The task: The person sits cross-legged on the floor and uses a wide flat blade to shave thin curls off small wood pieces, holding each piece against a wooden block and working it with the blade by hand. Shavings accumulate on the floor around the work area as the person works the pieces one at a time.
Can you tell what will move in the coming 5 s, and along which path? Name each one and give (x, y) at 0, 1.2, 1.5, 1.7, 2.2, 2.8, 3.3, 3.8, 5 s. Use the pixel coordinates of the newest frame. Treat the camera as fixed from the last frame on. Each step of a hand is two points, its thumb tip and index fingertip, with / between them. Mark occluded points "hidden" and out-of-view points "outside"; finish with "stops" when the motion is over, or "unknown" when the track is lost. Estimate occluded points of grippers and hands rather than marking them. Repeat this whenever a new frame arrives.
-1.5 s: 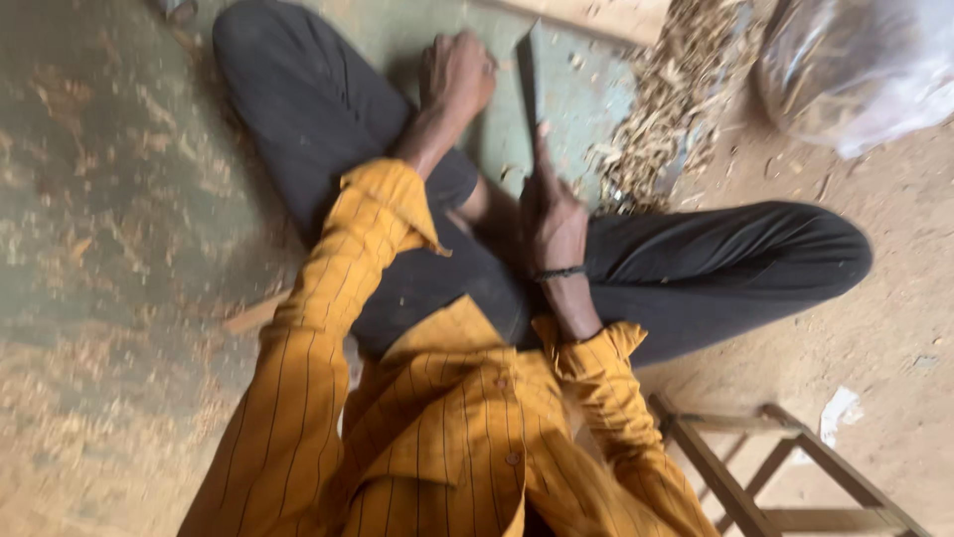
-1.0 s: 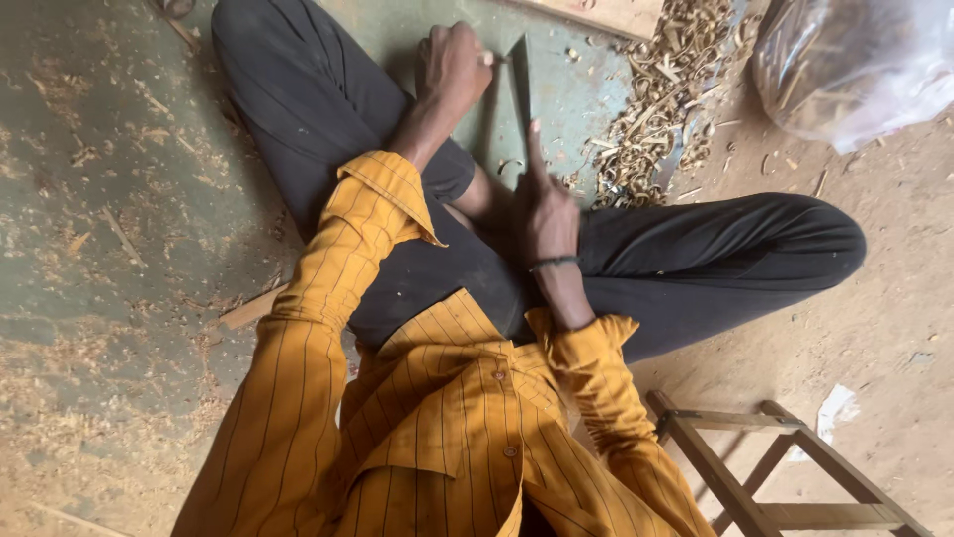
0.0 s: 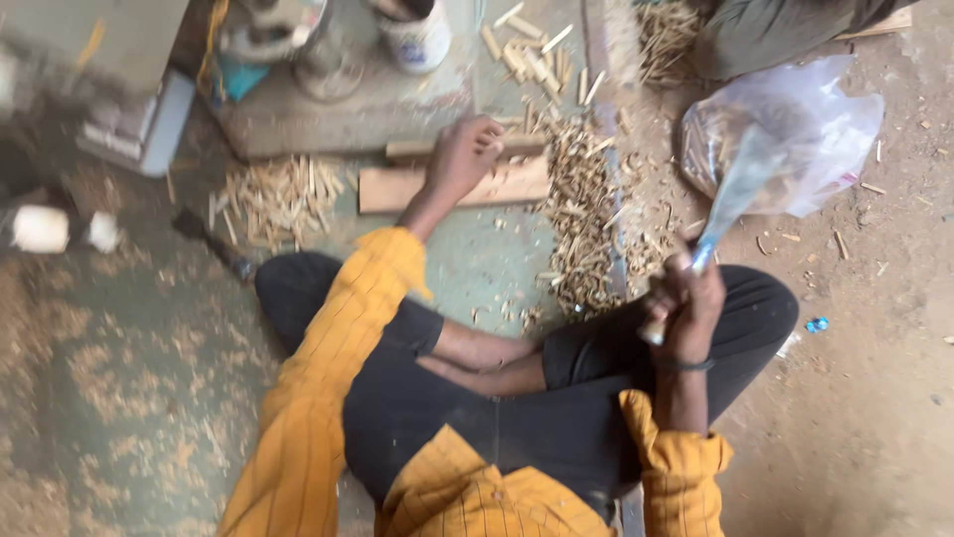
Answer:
wide flat blade with blue-collared wooden handle: (710, 236) (647, 227) (655, 212) (659, 214) (708, 202) (560, 227) (556, 241) (560, 248) (554, 240)
small thin wood piece: hidden hidden (414, 226) (416, 221) (406, 148) (452, 166) (462, 179) (462, 175) hidden
left hand: (492, 145)/(496, 130) (508, 121)/(515, 83) (427, 221)/(413, 191) (407, 219)/(397, 205) (408, 165)/(401, 161) (457, 181)/(450, 177) (458, 212)/(434, 194) (472, 200)/(462, 183) (478, 199)/(471, 182)
right hand: (691, 262)/(681, 236) (634, 244)/(618, 228) (638, 228)/(627, 214) (638, 229)/(633, 215) (687, 249)/(669, 210) (546, 247)/(538, 234) (545, 262)/(535, 247) (552, 265)/(541, 260) (533, 275)/(552, 251)

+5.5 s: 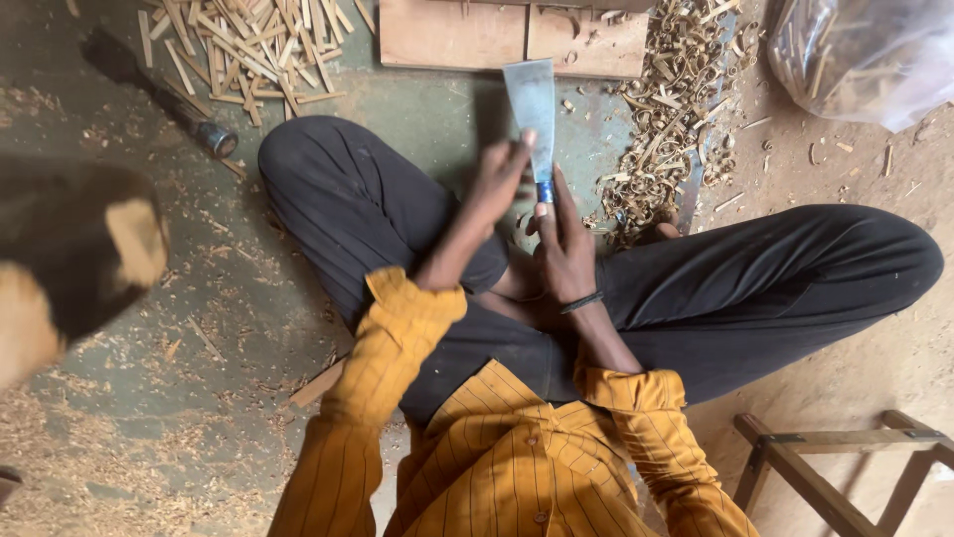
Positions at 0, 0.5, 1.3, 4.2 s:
wide flat blade with blue-collared wooden handle: (543, 173) (530, 166) (526, 108) (512, 62)
left hand: (530, 135)/(533, 157) (531, 151)/(541, 170) (530, 83)/(543, 106) outside
right hand: (541, 210)/(558, 169) (533, 207)/(548, 161) (520, 147)/(539, 95) (459, 19)/(459, 52)

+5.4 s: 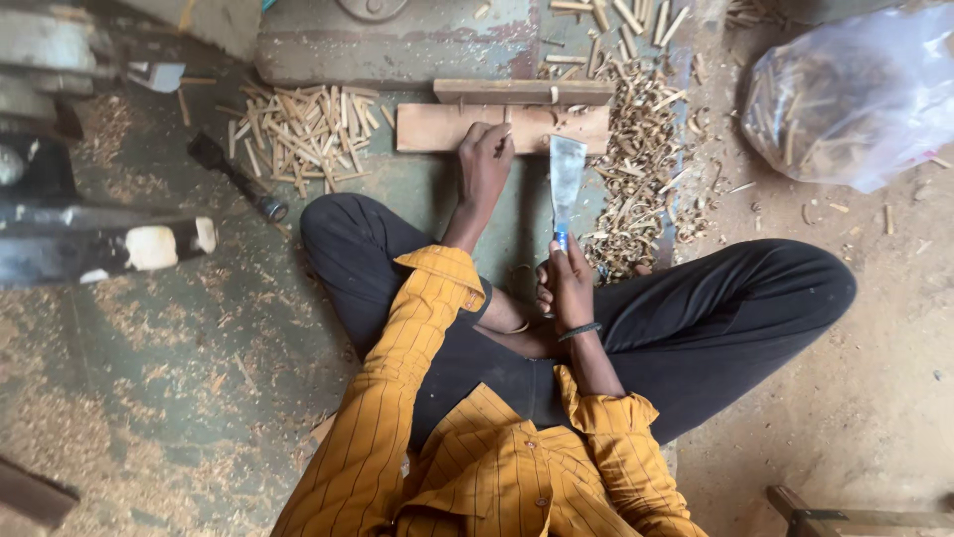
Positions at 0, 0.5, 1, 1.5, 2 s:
wide flat blade with blue-collared wooden handle: (560, 224) (558, 232) (592, 374) (530, 483) (575, 456)
small thin wood piece: (505, 121) (488, 141) (486, 223) hidden hidden
left hand: (509, 134)/(508, 120) (497, 138)/(500, 118) (568, 312)/(552, 295) (536, 333)/(527, 319) (532, 310)/(527, 303)
right hand: (554, 246)/(554, 228) (548, 252)/(560, 225) (568, 404)/(596, 361) (515, 511)/(542, 462) (555, 494)/(572, 439)

